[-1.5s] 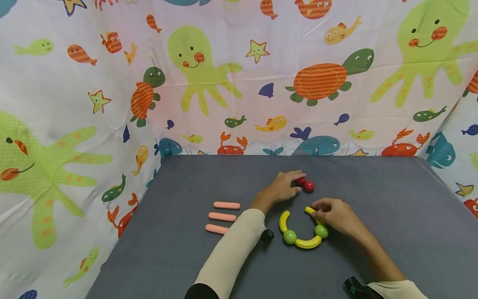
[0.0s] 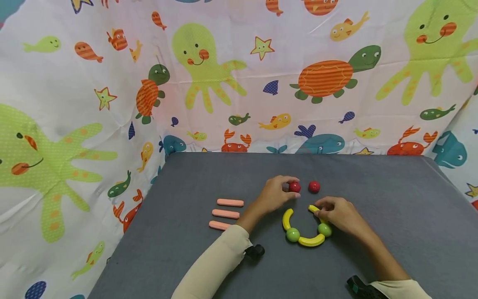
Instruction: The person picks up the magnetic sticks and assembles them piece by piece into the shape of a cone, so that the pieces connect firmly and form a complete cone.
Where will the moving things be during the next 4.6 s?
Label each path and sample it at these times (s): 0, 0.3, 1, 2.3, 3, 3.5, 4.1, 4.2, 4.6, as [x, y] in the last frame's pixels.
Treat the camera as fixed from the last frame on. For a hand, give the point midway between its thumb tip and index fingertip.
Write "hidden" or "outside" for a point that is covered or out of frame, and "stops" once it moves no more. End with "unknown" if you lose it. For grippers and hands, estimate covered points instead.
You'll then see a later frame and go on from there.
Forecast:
red magnetic ball: [294, 187] [294, 192] [288, 199] [299, 204] stops
left hand: [300, 187] [298, 191] [293, 198] [303, 203] [294, 208] [291, 211] [291, 204] stops

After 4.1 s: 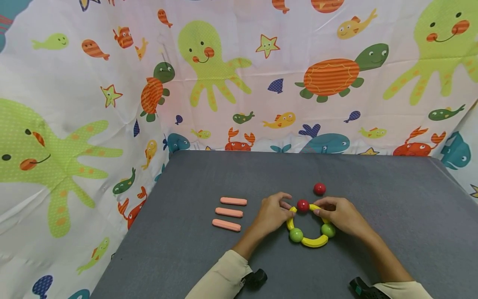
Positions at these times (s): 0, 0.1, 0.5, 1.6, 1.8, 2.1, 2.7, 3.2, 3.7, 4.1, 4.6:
ring of yellow curved sticks and green balls: [310, 226] [310, 226] [311, 224] [308, 220] [307, 217] [311, 217] [311, 218] [311, 219] [307, 219] [303, 218] [303, 218]
red magnetic ball: [303, 205] [303, 205] [303, 206] [319, 208] [323, 210] [328, 214] [329, 216] [329, 219] [326, 223] [321, 224] [320, 225]
pink straight magnetic stick: [226, 225] [226, 225] [226, 225] [226, 225] [226, 225] [226, 225] [229, 225] [236, 218] [263, 199] [281, 191] [296, 188]
left hand: [295, 204] [296, 204] [296, 203] [260, 212] [249, 213] [235, 212] [232, 222] [239, 215] [265, 203] [283, 194] [299, 192]
right hand: [314, 209] [314, 209] [313, 208] [316, 206] [318, 209] [323, 211] [326, 215] [327, 218] [324, 222] [319, 223] [318, 223]

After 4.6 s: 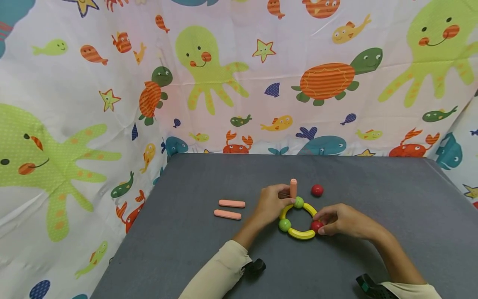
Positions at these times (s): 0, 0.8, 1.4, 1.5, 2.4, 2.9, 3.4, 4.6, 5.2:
red magnetic ball: [317, 226] [317, 226] [316, 225] [316, 225] [317, 226] [317, 226] [317, 225] [308, 233] [305, 234]
pink straight magnetic stick: [294, 190] [303, 192] [302, 191] [302, 191] [303, 191] [303, 191] [303, 191] [304, 194] [305, 195]
pink straight magnetic stick: [228, 214] [228, 214] [228, 214] [228, 214] [228, 214] [228, 214] [228, 216] [264, 205] [284, 205]
left hand: [296, 194] [304, 194] [304, 194] [303, 194] [263, 204] [243, 209] [230, 213] [266, 208] [286, 208]
right hand: [316, 225] [315, 225] [315, 225] [315, 225] [315, 225] [315, 225] [315, 225] [310, 230] [308, 231]

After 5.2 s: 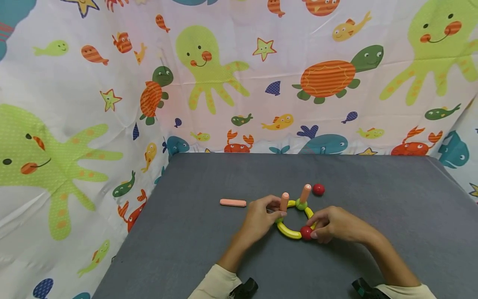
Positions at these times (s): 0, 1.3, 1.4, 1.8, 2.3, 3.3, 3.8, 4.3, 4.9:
red magnetic ball: [306, 233] [306, 234] [306, 234] [301, 236] [295, 237] [277, 217] stops
pink straight magnetic stick: [305, 194] [305, 195] [305, 195] [308, 198] [314, 204] [308, 212] stops
pink straight magnetic stick: [284, 203] [283, 203] [283, 202] [283, 201] [288, 198] [299, 190] stops
left hand: [287, 207] [281, 214] [280, 213] [280, 211] [284, 205] [295, 194] [269, 196] [243, 199] [236, 202]
right hand: [309, 230] [304, 205] [302, 205] [303, 207] [309, 213] [306, 223] stops

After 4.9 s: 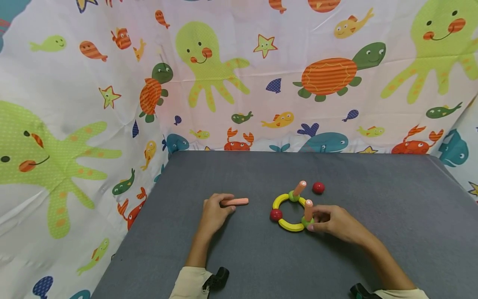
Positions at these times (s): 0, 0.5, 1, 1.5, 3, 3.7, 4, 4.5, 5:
pink straight magnetic stick: [235, 202] [243, 199] [267, 197] [277, 198] [281, 202] stops
left hand: [236, 201] [242, 201] [269, 202] [280, 202] [285, 206] stops
right hand: [307, 222] [307, 222] [307, 222] [308, 222] [308, 223] [316, 189] [317, 183] [316, 188] [316, 188]

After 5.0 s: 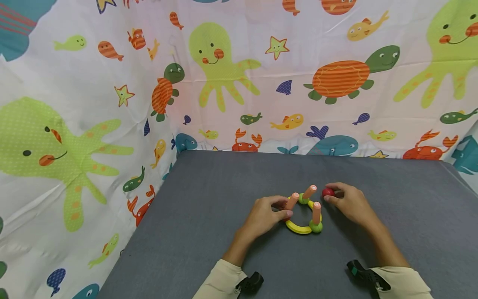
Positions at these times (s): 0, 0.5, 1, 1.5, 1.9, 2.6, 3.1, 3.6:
red magnetic ball: [328, 194] [324, 186] [321, 182] [317, 185] [309, 187] [304, 190] stops
right hand: [324, 191] [322, 184] [321, 182] [316, 184] [310, 188] [305, 191] [317, 192] [315, 212]

